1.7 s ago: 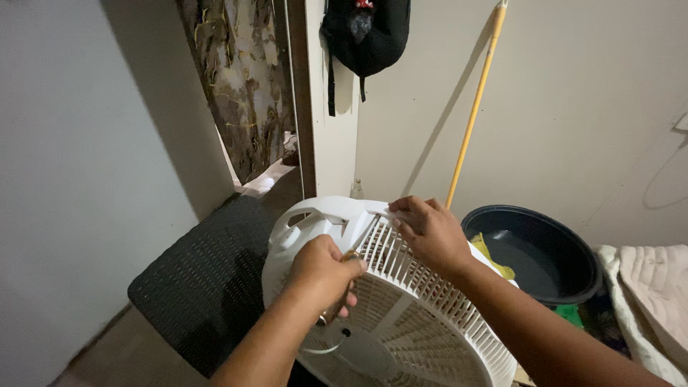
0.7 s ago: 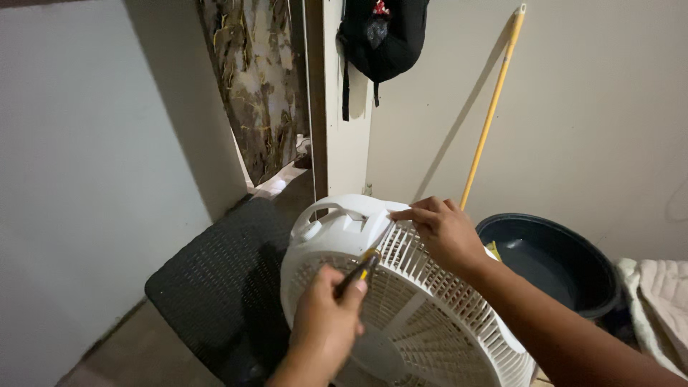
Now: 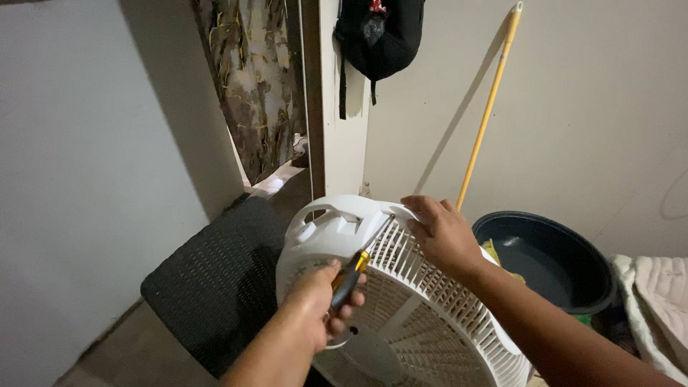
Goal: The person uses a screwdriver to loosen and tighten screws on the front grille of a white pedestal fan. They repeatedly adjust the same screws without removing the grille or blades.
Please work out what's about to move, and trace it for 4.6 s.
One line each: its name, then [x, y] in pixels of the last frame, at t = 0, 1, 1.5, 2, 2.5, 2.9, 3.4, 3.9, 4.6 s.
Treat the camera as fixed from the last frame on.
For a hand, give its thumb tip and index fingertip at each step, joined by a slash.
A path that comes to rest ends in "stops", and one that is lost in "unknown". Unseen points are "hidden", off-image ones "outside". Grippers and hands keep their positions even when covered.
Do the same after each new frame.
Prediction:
left hand: [343, 264]/[352, 288] [367, 262]/[360, 275] [369, 260]/[362, 276] [371, 261]/[360, 275] [370, 264]/[358, 276] [372, 264]/[357, 268] [377, 262]/[358, 268] [375, 257]/[358, 264] [370, 254]/[365, 268]

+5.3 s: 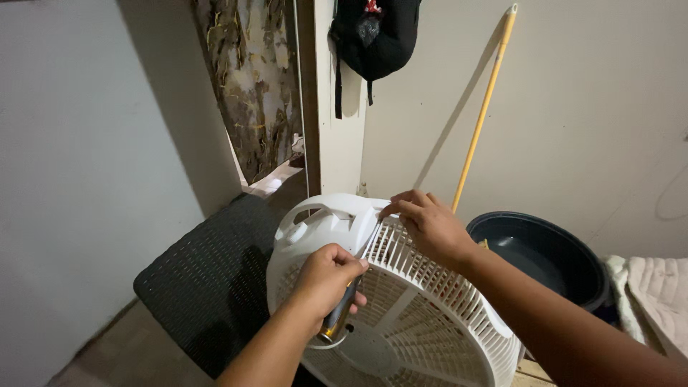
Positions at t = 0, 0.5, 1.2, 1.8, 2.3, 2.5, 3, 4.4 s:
black and yellow screwdriver: [354, 279] [352, 276] [352, 272] [354, 270] [351, 273] [348, 273] [421, 214] [429, 216]
white plastic fan: [389, 303] [392, 302] [395, 298] [395, 296] [395, 296] [395, 296] [394, 300] [414, 314]
small metal screw: hidden [381, 218] [382, 219] [390, 204] [418, 198] [424, 198] [463, 208] hidden
left hand: [367, 260]/[356, 266] [366, 263]/[355, 268] [364, 268]/[353, 272] [366, 270]/[354, 274] [361, 268]/[352, 274] [359, 254]/[355, 260] [431, 219]/[420, 211] [443, 248]/[423, 225]
right hand: [402, 219]/[385, 217] [386, 220]/[385, 213] [383, 221]/[386, 216] [383, 207]/[386, 208] [422, 200]/[413, 199] [426, 200]/[419, 197] [470, 202]/[463, 198] outside

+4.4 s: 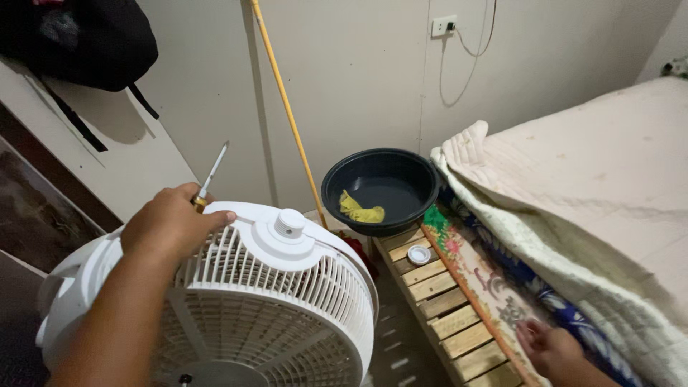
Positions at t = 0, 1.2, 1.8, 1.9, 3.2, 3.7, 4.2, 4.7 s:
black and yellow screwdriver: [201, 197] [209, 206] [202, 204] [206, 203] [57, 266] [49, 287] [97, 320] [64, 321]
white plastic fan: [215, 317] [199, 330] [176, 338] [177, 341] [143, 332] [126, 341] [154, 338] [160, 335]
left hand: [234, 221]/[206, 209] [233, 221]/[208, 209] [222, 229]/[204, 218] [220, 229]/[206, 220] [86, 282]/[80, 251] [64, 261]/[57, 259] [96, 321]/[83, 317] [64, 312]/[74, 323]
right hand: [533, 335]/[524, 316] [493, 287]/[483, 275] [276, 233]/[262, 202] [247, 237]/[238, 206] [186, 318]/[128, 224] [191, 301]/[165, 210] [182, 264]/[194, 201] [171, 234]/[202, 207]

